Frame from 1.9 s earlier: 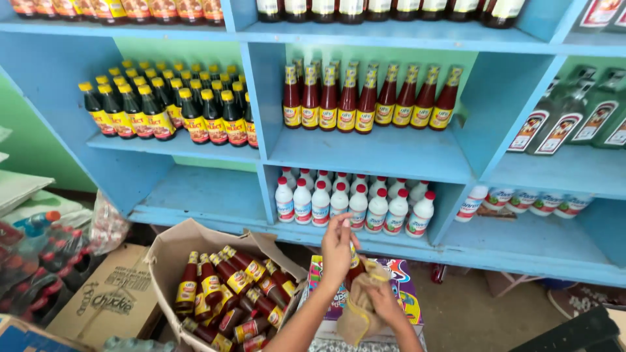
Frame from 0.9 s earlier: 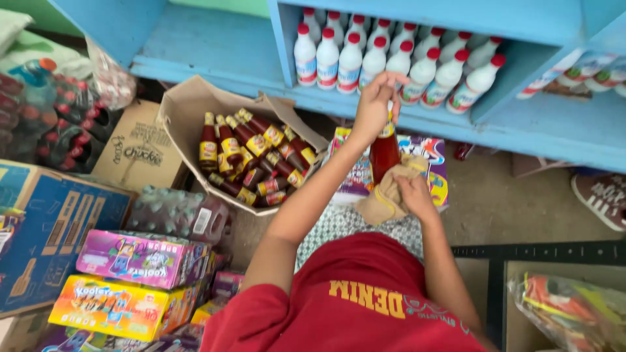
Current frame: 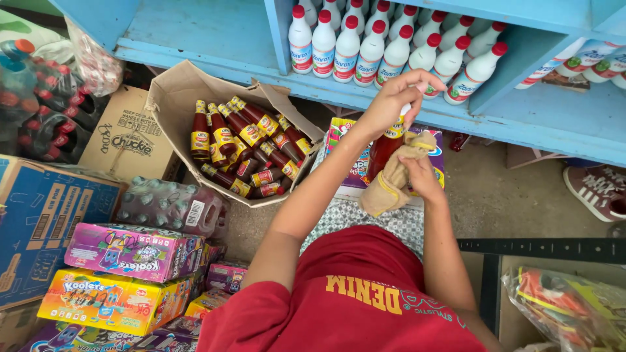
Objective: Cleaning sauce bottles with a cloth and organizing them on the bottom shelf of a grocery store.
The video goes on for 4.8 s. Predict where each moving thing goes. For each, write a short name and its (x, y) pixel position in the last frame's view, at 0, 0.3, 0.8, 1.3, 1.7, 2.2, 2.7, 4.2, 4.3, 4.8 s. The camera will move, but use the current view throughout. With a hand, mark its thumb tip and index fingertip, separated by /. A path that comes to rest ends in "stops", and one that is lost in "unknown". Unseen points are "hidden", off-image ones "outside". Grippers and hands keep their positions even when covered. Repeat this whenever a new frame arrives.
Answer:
red sauce bottle with yellow label: (387, 147) (388, 145) (386, 144) (385, 142) (385, 145) (371, 141) (374, 137) (377, 150) (373, 153) (370, 158)
tan cloth with yellow trim: (393, 181) (392, 175) (392, 189) (392, 173) (392, 181) (391, 184) (384, 167) (383, 189) stops
left hand: (423, 86)/(441, 88) (427, 87)/(445, 95) (398, 65)/(407, 61) (408, 69)/(421, 76) (414, 78)/(428, 91) (366, 78)/(373, 79) (389, 92)/(395, 103) (362, 113)/(370, 122) (347, 112)/(356, 122) (360, 132)/(366, 144)
right hand: (404, 157)/(404, 143) (404, 152)/(404, 139) (398, 172)/(394, 165) (401, 149)/(396, 140) (399, 158)/(397, 147) (392, 170)/(390, 148) (391, 138)/(387, 125) (397, 133)/(386, 137) (401, 138)/(392, 139) (386, 132)/(380, 146)

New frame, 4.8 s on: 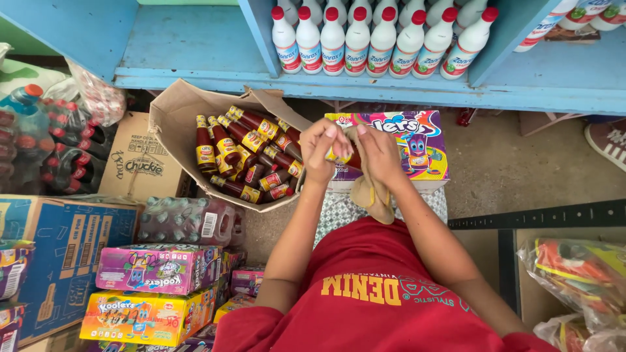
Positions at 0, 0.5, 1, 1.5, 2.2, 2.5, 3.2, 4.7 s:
red sauce bottle with yellow label: (346, 154) (357, 165) (357, 163) (372, 182) (384, 212) (371, 196) (363, 214) (346, 187)
tan cloth with yellow trim: (371, 186) (373, 192) (377, 188) (413, 169) (420, 180) (436, 178) (392, 180) (402, 205)
left hand: (332, 130)/(341, 141) (332, 151)/(335, 156) (320, 155)/(321, 161) (295, 176)/(301, 179) (332, 256)/(334, 260) (303, 167)/(315, 164) (363, 230)/(360, 234) (261, 190)/(284, 193)
right hand: (361, 126)/(359, 140) (377, 137)/(366, 138) (399, 136)/(385, 135) (434, 130)/(428, 151) (430, 157)/(412, 174) (471, 167)/(449, 187) (404, 200)/(395, 181) (360, 211)/(374, 159)

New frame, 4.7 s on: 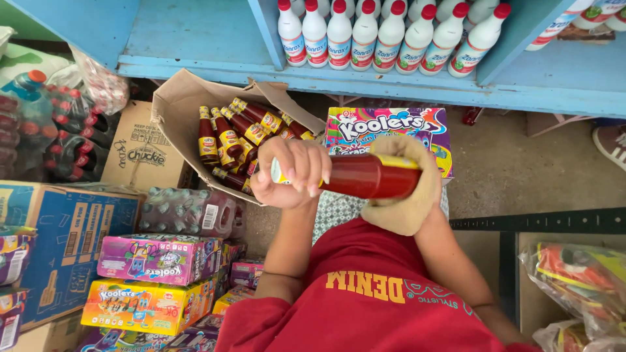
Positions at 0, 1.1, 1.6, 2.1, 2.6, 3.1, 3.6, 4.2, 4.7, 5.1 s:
red sauce bottle with yellow label: (352, 175) (432, 176) (406, 140) (389, 117) (380, 131) (384, 138) (397, 156) (399, 137) (407, 163) (399, 153)
tan cloth with yellow trim: (409, 196) (428, 196) (477, 133) (399, 117) (389, 168) (402, 132) (407, 172) (418, 128) (426, 173) (418, 146)
left hand: (266, 175)/(289, 180) (389, 223)/(394, 229) unknown
right hand: (365, 200)/(382, 148) (459, 143)/(429, 132) (453, 114)/(422, 111) (381, 133)/(404, 107) (390, 151)/(403, 119) (389, 107)/(407, 83) (404, 164)/(388, 140) (408, 105)/(420, 97) (452, 167)/(418, 148) (414, 113)/(410, 91)

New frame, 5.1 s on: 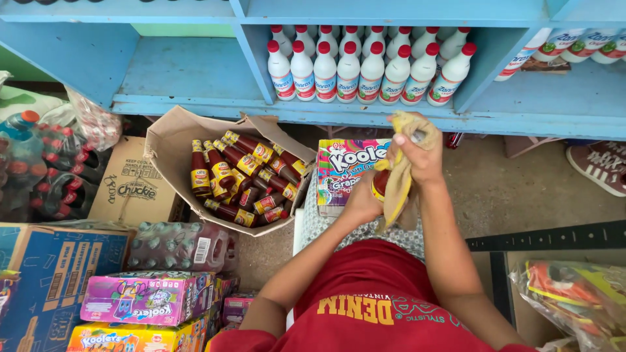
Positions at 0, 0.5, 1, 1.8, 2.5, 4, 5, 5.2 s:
red sauce bottle with yellow label: (385, 178) (380, 174) (389, 184) (409, 180) (377, 175) (435, 77) outside outside
tan cloth with yellow trim: (401, 171) (394, 174) (414, 188) (440, 174) (487, 166) (389, 221) hidden hidden
left hand: (402, 201)/(387, 176) (394, 190)/(383, 169) (394, 210)/(385, 177) (398, 207)/(389, 172) (393, 200)/(377, 173) (411, 120)/(404, 72) outside outside
right hand: (395, 143)/(390, 124) (388, 128)/(406, 131) (426, 132)/(403, 137) (425, 126)/(424, 137) (584, 130)/(559, 126) (396, 120)/(423, 93) outside outside

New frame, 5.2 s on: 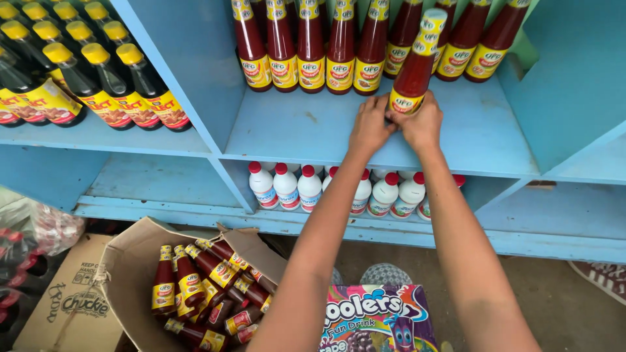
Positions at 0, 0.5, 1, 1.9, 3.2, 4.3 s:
red sauce bottle with yellow label: (415, 70) (405, 59) (402, 62) (400, 64) (398, 62) (402, 58)
left hand: (396, 127)/(388, 94) (393, 114)/(380, 92) (388, 114)/(383, 94) (385, 115)/(382, 96) (376, 112)/(356, 77) (377, 114)/(360, 81)
right hand: (386, 113)/(410, 96) (386, 98)/(408, 75) (387, 95)/(408, 74) (386, 99)/(410, 75) (382, 98)/(412, 70) (387, 104)/(421, 73)

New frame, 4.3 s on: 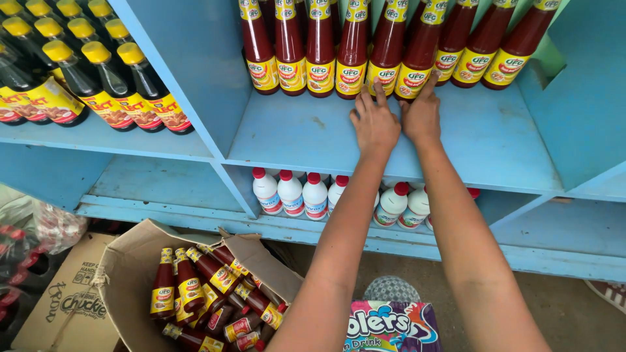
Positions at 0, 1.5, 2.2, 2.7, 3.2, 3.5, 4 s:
red sauce bottle with yellow label: (189, 284) (189, 269) (194, 304) (184, 350) outside outside outside
left hand: (392, 115)/(374, 79) (214, 283)/(181, 281) (207, 314)/(210, 315) outside outside outside/(342, 350) outside

